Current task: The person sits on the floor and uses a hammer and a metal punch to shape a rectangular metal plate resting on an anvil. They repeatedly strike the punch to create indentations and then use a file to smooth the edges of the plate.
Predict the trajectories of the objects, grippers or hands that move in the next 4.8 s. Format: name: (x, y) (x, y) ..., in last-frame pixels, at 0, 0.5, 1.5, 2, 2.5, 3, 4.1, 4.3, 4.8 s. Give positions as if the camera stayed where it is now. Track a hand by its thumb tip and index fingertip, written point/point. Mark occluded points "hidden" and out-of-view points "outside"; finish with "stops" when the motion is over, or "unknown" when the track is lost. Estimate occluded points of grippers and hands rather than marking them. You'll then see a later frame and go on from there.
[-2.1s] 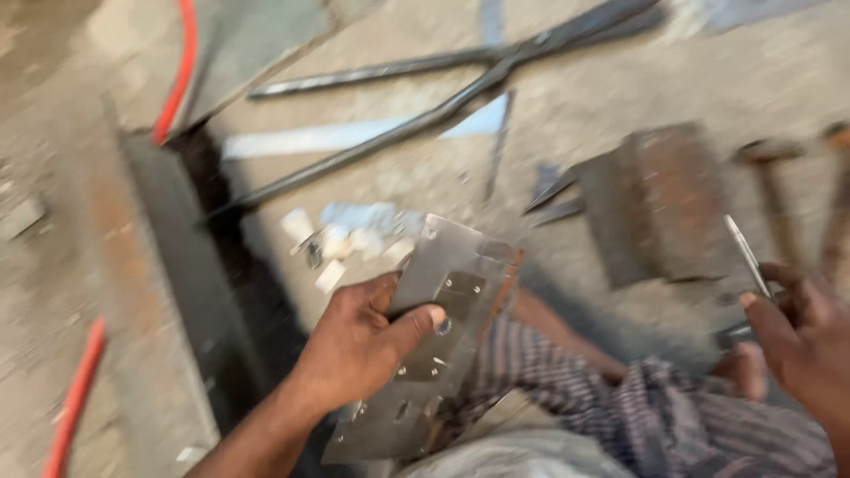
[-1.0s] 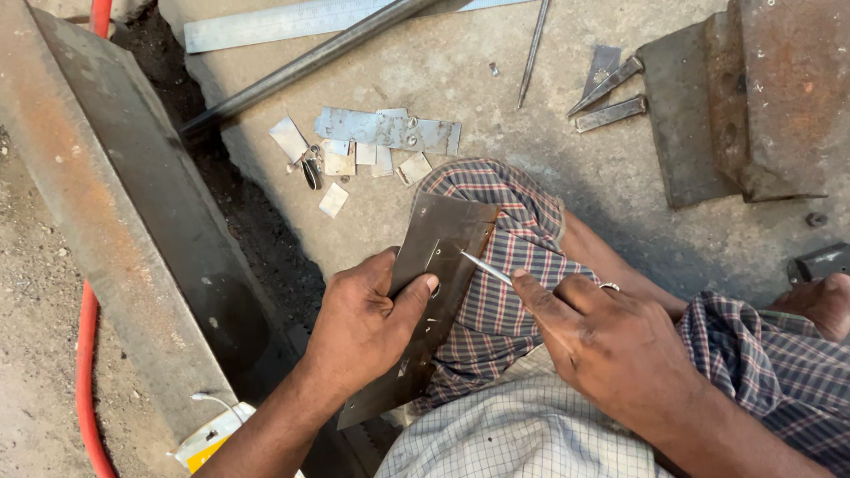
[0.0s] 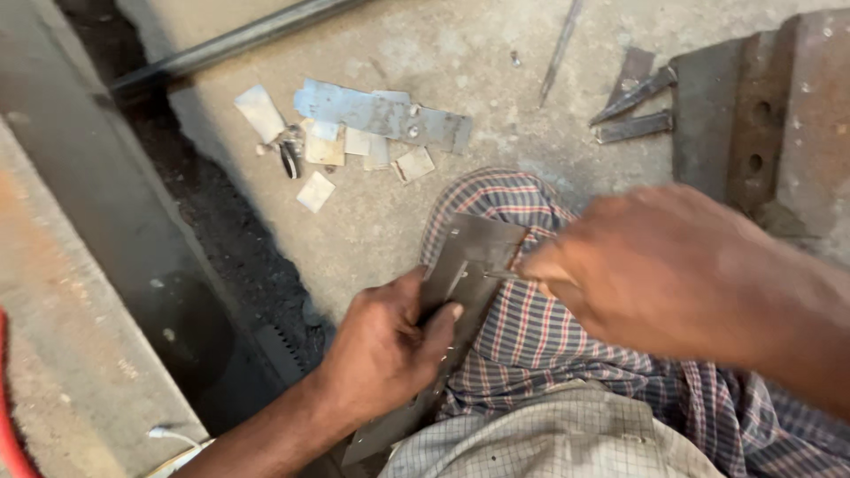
rectangular metal plate with small template: (438, 335) (440, 323) (428, 324) (421, 318) (413, 329) (407, 324) (415, 321) stops
pointed steel scriber punch: (551, 280) (567, 318) (571, 277) (553, 300) (517, 276) (494, 327) (517, 307) (529, 271) (514, 312)
left hand: (451, 313)/(444, 303) (448, 305)/(456, 278) (431, 295)/(429, 277) (423, 296)/(419, 273) (419, 301)/(411, 276) (414, 296)/(410, 266) (421, 298)/(417, 273) stops
right hand: (576, 287)/(583, 297) (586, 353)/(579, 326) (552, 302)/(551, 294) (524, 358)/(516, 322) (509, 294)/(494, 284) (515, 352)/(497, 331) (494, 318)/(496, 309) (500, 287)/(504, 278) (496, 317)/(498, 313)

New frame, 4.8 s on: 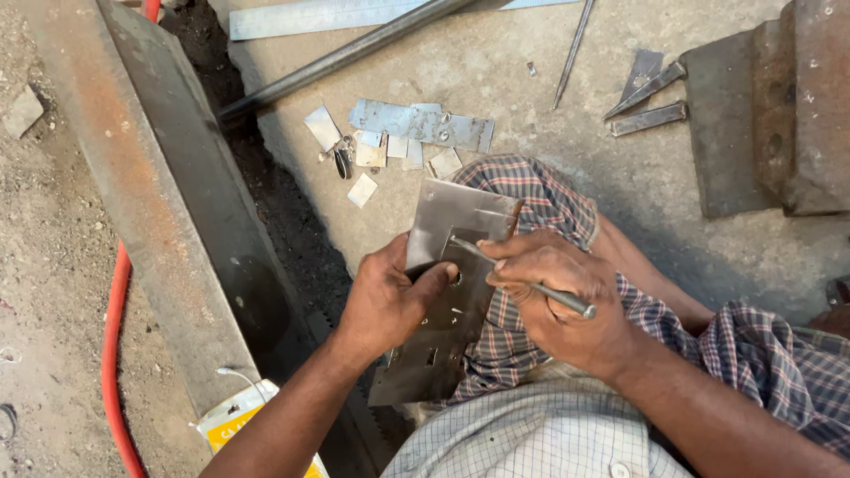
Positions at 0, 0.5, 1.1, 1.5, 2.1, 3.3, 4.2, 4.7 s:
rectangular metal plate with small template: (446, 292) (445, 294) (457, 290) (446, 296) (442, 295) (446, 291) (435, 225) (453, 230)
pointed steel scriber punch: (523, 276) (515, 246) (433, 295) (532, 268) (463, 209) (507, 217) (560, 317) (523, 299)
left hand: (450, 272)/(448, 252) (447, 275)/(443, 257) (451, 275)/(455, 245) (450, 268)/(448, 245) (445, 267)/(441, 245) (453, 260)/(446, 244) (431, 194)/(426, 167) (450, 199)/(446, 176)
right hand: (510, 283)/(505, 273) (496, 278)/(480, 268) (461, 298)/(439, 278) (508, 280)/(505, 268) (459, 252)/(448, 231) (476, 247)/(484, 235) (525, 321)/(529, 309) (495, 304)/(497, 296)

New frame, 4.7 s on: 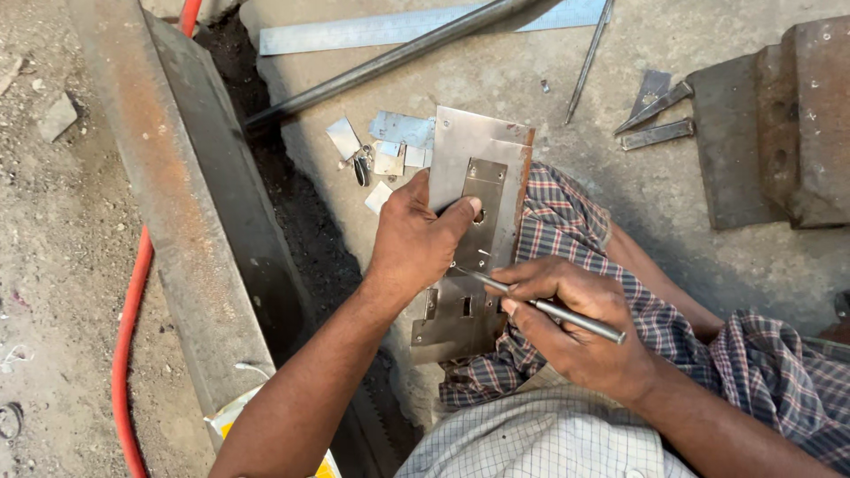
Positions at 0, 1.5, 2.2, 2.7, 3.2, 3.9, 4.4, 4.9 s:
rectangular metal plate with small template: (471, 236) (478, 242) (486, 225) (480, 232) (480, 235) (488, 246) (500, 253) (498, 250)
pointed steel scriber punch: (542, 304) (469, 268) (478, 288) (538, 294) (540, 269) (540, 302) (559, 311) (542, 318)
left hand: (470, 206)/(467, 184) (476, 210)/(474, 191) (479, 204)/(469, 188) (480, 198)/(480, 181) (481, 200)/(475, 181) (489, 210)/(470, 208) (500, 216)/(484, 219) (500, 216)/(491, 197)
right hand: (514, 309)/(516, 301) (472, 291)/(458, 263) (490, 307)/(491, 297) (503, 303)/(514, 277) (557, 275)/(540, 261) (553, 330)/(522, 287) (553, 328)/(536, 300) (538, 332)/(524, 300)

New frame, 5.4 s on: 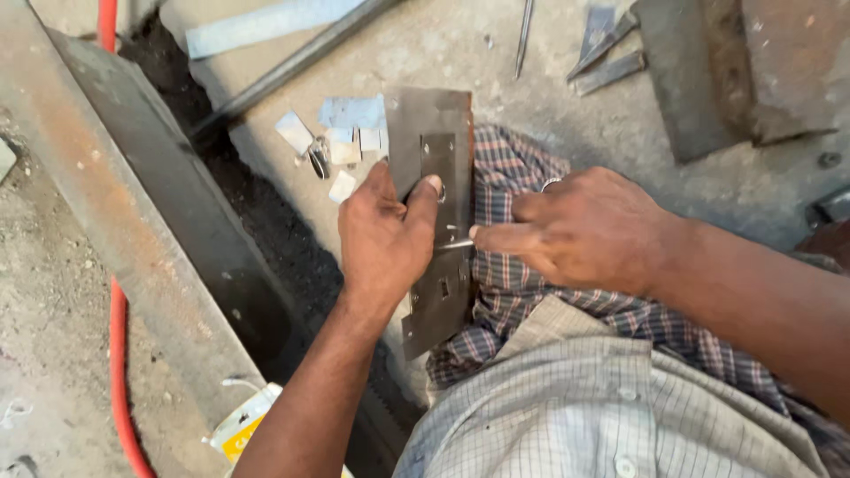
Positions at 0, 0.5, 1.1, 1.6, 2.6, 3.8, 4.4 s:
pointed steel scriber punch: (498, 240) (479, 252) (493, 250) (482, 260) (508, 259) (511, 253) (483, 262)
right hand: (504, 246)/(473, 240) (502, 262)/(481, 245) (485, 263)/(478, 255) (497, 288)/(495, 269) (537, 292)/(504, 252) (541, 279)/(503, 255) (517, 308)/(491, 260)

